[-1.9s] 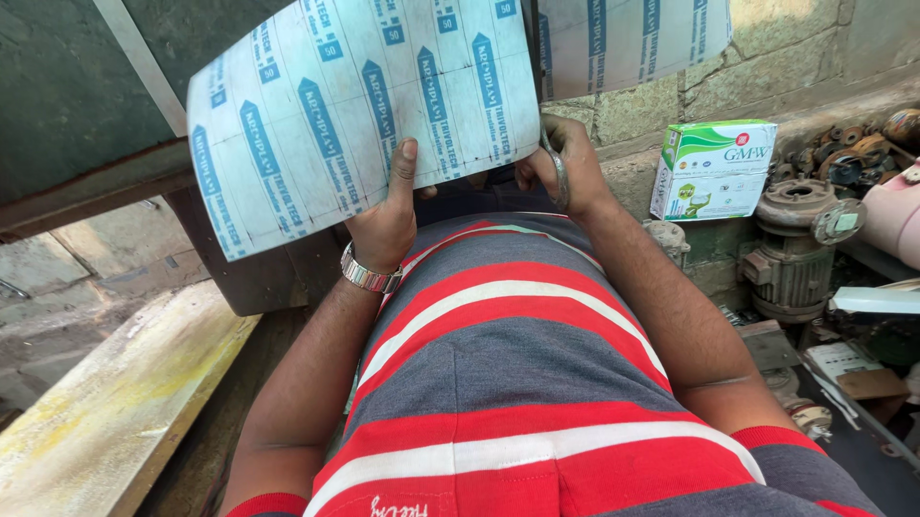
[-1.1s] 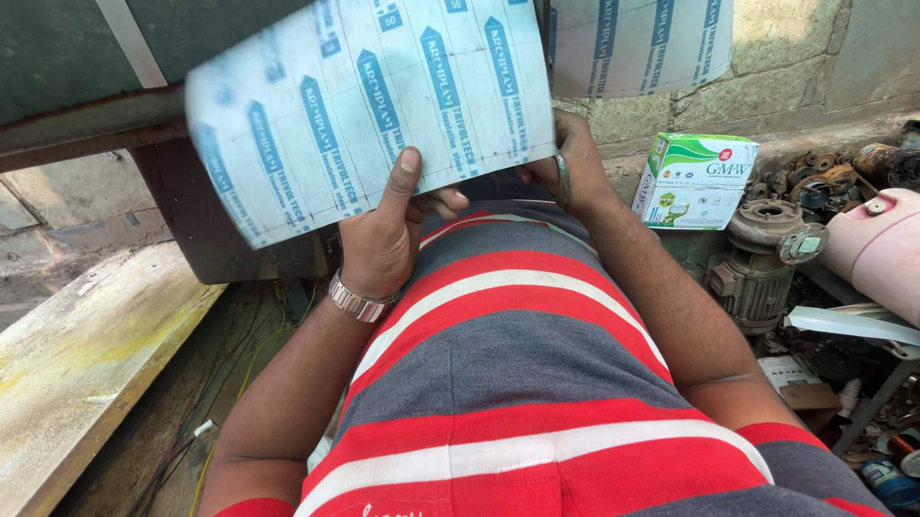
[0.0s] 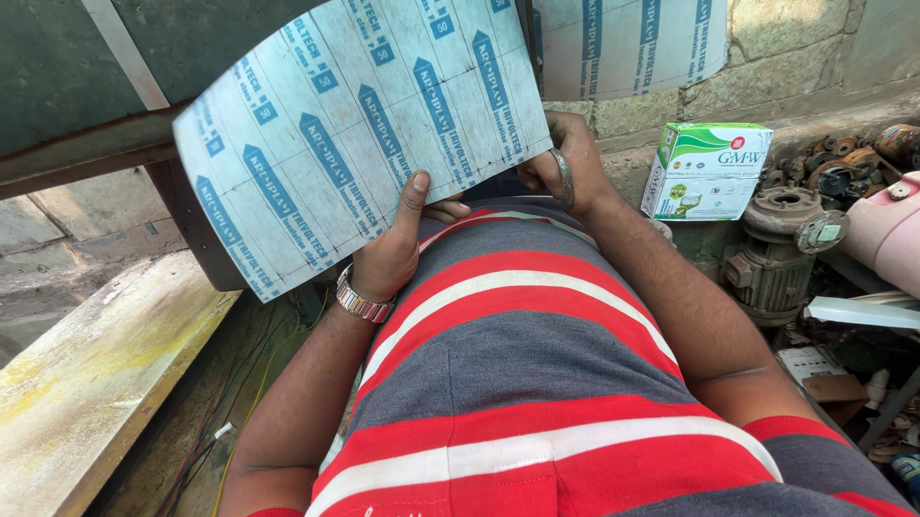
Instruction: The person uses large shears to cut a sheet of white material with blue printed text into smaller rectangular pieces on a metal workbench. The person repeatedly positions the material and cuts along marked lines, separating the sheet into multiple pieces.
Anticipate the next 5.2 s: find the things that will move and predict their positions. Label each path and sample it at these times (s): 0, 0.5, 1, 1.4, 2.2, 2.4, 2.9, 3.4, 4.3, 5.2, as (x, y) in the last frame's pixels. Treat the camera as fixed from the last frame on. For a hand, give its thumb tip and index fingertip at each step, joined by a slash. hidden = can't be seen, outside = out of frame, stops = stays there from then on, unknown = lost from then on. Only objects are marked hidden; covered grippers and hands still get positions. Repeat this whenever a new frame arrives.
large metal shears: (536, 60) (535, 66) (534, 62) (539, 59) (540, 62) (540, 62) (541, 62) (541, 61) (559, 59) outside
small rectangular white sheet with blue print: (367, 129) (355, 127) (363, 124) (365, 124) (368, 126) (365, 126) (367, 126) (368, 127) (378, 119) outside
large curled white sheet with blue print: (632, 46) (633, 55) (635, 50) (636, 46) (637, 44) (637, 44) (635, 44) (633, 42) (644, 23) hidden
left hand: (419, 179)/(435, 169) (413, 176)/(427, 168) (415, 175)/(426, 166) (417, 177)/(409, 154) (419, 178)/(429, 167) (419, 175)/(434, 168) (420, 176)/(437, 170) (421, 176)/(439, 171) (428, 178)/(437, 168) outside
right hand: (516, 143)/(517, 152) (514, 147)/(514, 152) (513, 140)/(516, 147) (517, 141)/(518, 147) (518, 143)/(521, 148) (520, 143)/(521, 148) (520, 143)/(522, 150) (521, 146)/(522, 153) (533, 146)/(531, 148) outside

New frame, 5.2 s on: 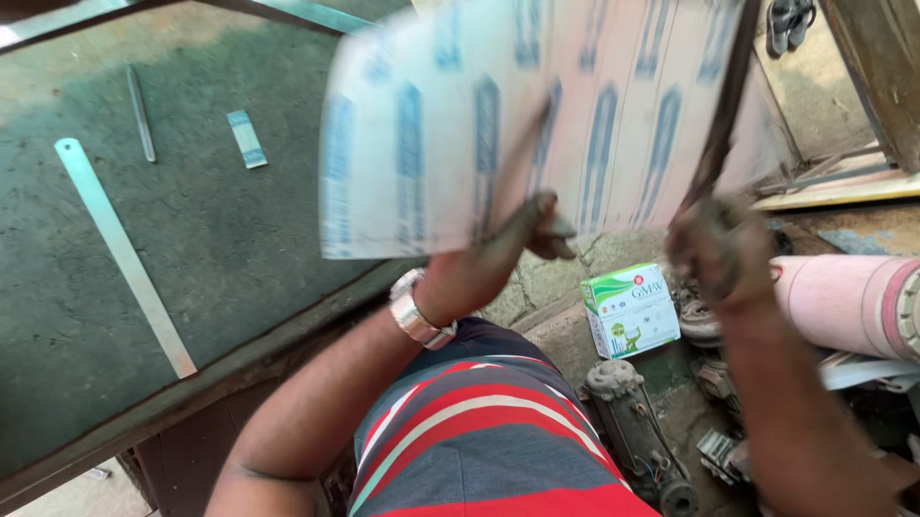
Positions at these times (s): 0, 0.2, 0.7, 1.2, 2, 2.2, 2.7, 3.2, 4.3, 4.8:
large metal shears: (714, 151) hidden hidden hidden (458, 224) (453, 232) (455, 231) (461, 224) (446, 195) (412, 196)
small rectangular white sheet with blue print: (517, 129) (164, 159) outside hidden (335, 314) (358, 315) (381, 327) (382, 336) (396, 342) (346, 361)
large curled white sheet with blue print: (755, 129) (602, 79) (146, 50) outside (222, 184) (219, 199) (242, 200) stops
left hand: (544, 207)/(536, 149) (330, 159)/(377, 112) outside unknown
right hand: (687, 202)/(689, 217) (732, 36)/(736, 54) unknown

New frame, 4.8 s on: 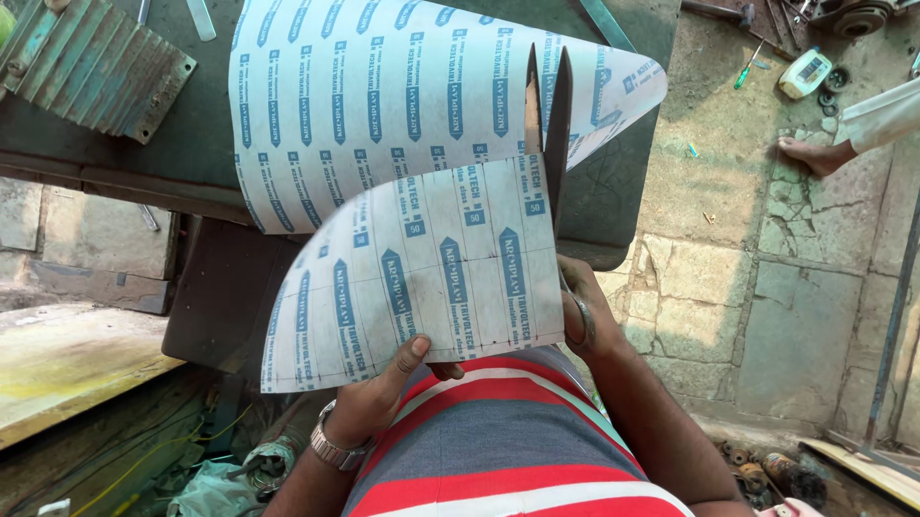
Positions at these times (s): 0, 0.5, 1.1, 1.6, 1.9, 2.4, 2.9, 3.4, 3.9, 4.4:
large metal shears: (553, 194) (531, 206) (528, 210) (540, 207) (560, 213) (407, 308) (409, 299) (412, 290) (414, 283) (387, 288)
small rectangular white sheet with blue print: (414, 276) (375, 277) (367, 284) (373, 277) (386, 269) (319, 212) (283, 185) (374, 178) (496, 176) (515, 250)
large curled white sheet with blue print: (417, 93) (417, 93) (417, 93) (417, 93) (417, 93) (417, 93) (438, 124) outside outside outside
left hand: (423, 348)/(427, 317) (400, 342)/(412, 324) (395, 352)/(404, 330) (399, 341)/(409, 323) (391, 335)/(393, 312) (340, 288)/(368, 277) (278, 201)/(296, 179) (383, 218)/(386, 195) (456, 237)/(461, 208) (458, 266)/(469, 255)
right hand: (534, 287)/(516, 275) (507, 283)/(498, 272) (504, 280)/(496, 277) (517, 280)/(504, 278) (533, 285)/(529, 282) (431, 346)/(424, 325) (583, 146)/(558, 163) (835, 194)/(824, 156) outside outside

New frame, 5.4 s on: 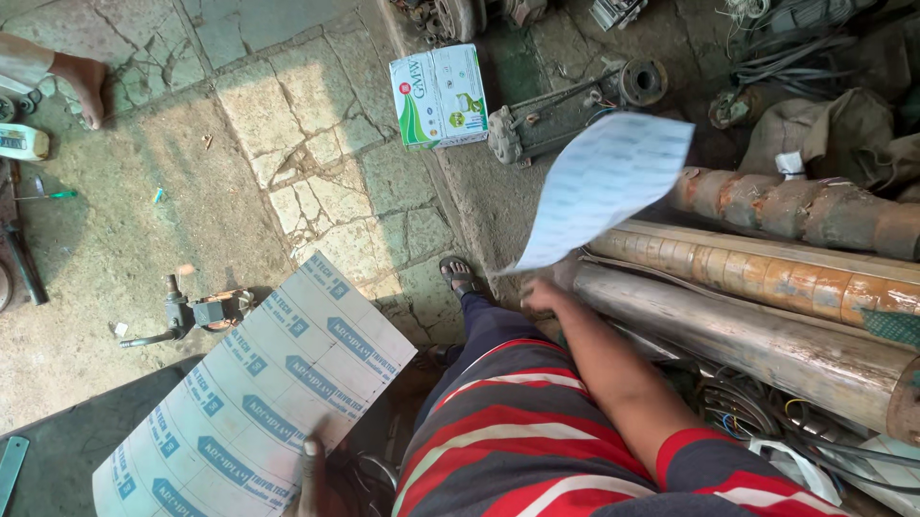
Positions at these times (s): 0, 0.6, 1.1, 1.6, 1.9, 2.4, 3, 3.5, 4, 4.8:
large metal shears: (367, 474) (395, 445) (402, 481) outside outside (248, 432) (117, 446) (28, 434) (129, 419) outside
small rectangular white sheet with blue print: (259, 402) (270, 396) outside outside outside outside outside (175, 495) (194, 482) outside
large curled white sheet with blue print: (604, 187) (576, 172) (550, 185) stops
dark brown wooden stool: outside outside outside outside outside outside outside outside outside (463, 478)
left hand: (309, 442)/(300, 415) (337, 415)/(335, 394) (349, 486)/(334, 473) outside outside outside outside (410, 480)/(402, 488) (464, 479)/(462, 478) (436, 404)/(436, 402)
right hand: (511, 280)/(510, 271) (522, 244)/(524, 241) (382, 330)/(380, 334) outside outside (331, 440)/(329, 439) (168, 436)/(204, 431) (114, 436)/(101, 420) (146, 438)/(126, 424) (157, 478)/(134, 480)

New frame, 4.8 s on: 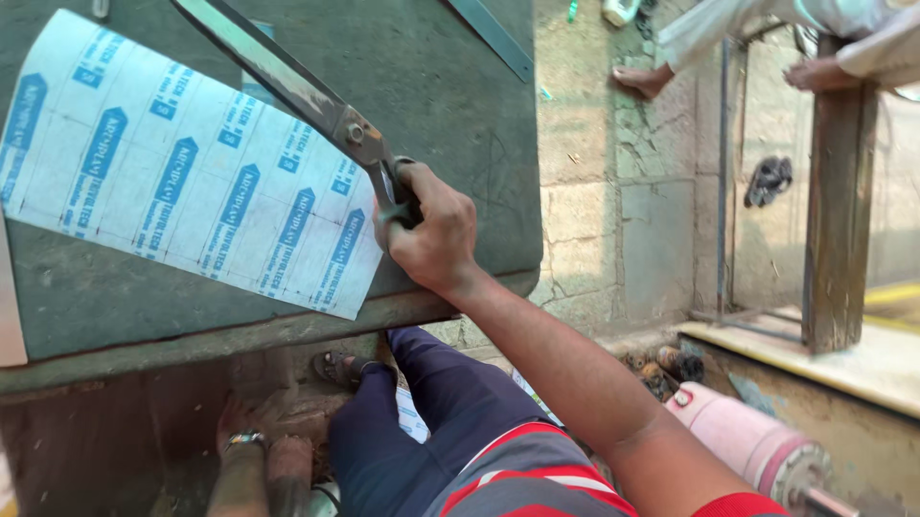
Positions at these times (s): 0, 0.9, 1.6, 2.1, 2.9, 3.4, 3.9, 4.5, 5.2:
large metal shears: (349, 132) (387, 119) (371, 111) (383, 123) (388, 162) (503, 100) (547, 73) (474, 67) (414, 173)
small rectangular white sheet with blue print: (194, 172) (275, 176) (245, 163) (244, 157) (222, 187) (292, 140) (352, 104) (297, 115) (230, 190)
dark brown wooden stool: (158, 438) (242, 395) (246, 375) (246, 375) (246, 375) (246, 375) (246, 375) (246, 375) hidden
left hand: (280, 410)/(276, 398) (329, 387)/(329, 373) outside outside outside outside outside outside (228, 346)/(189, 313)
right hand: (381, 198)/(394, 178) (404, 182)/(421, 168) (392, 175)/(408, 161) (398, 178)/(418, 157) (385, 205)/(403, 190) (448, 155)/(469, 162) (481, 119)/(501, 108) (436, 149)/(452, 137) (361, 262)/(370, 247)

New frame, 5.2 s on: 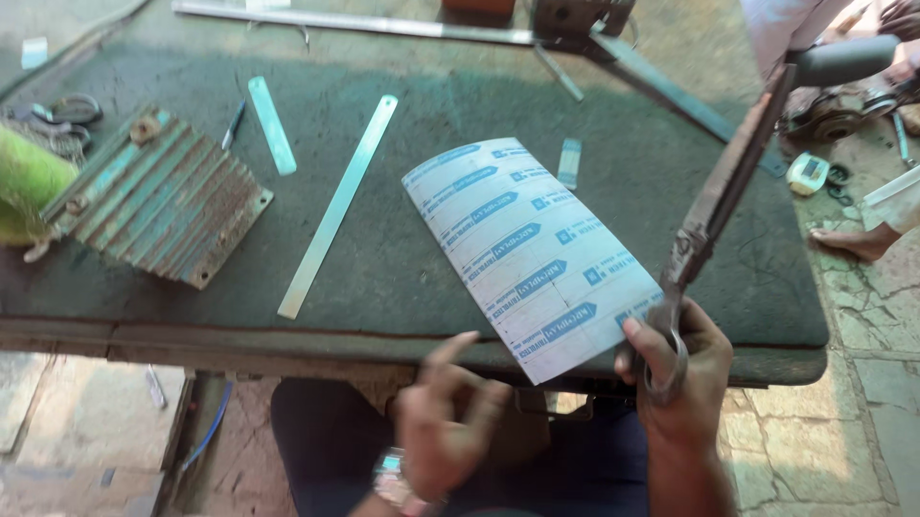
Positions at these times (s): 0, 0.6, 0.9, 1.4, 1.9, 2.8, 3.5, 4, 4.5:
large metal shears: (693, 241) (653, 431) (611, 502) (552, 464) (545, 462) (543, 461) (548, 458) (544, 458) (532, 459)
small rectangular white sheet with blue print: (532, 256) (522, 249) (527, 232) (524, 257) (522, 266) (479, 260) (486, 274) (482, 283) (464, 277)
left hand: (501, 388)/(477, 352) (495, 361)/(485, 351) (502, 347)/(501, 336) (510, 377)/(503, 349) (504, 382)/(497, 354) (471, 397)/(485, 382) (499, 395)/(495, 374) (487, 398)/(503, 391) (495, 398)/(495, 392)
right hand: (632, 322)/(638, 312) (635, 501)/(622, 476) outside outside outside outside outside outside outside

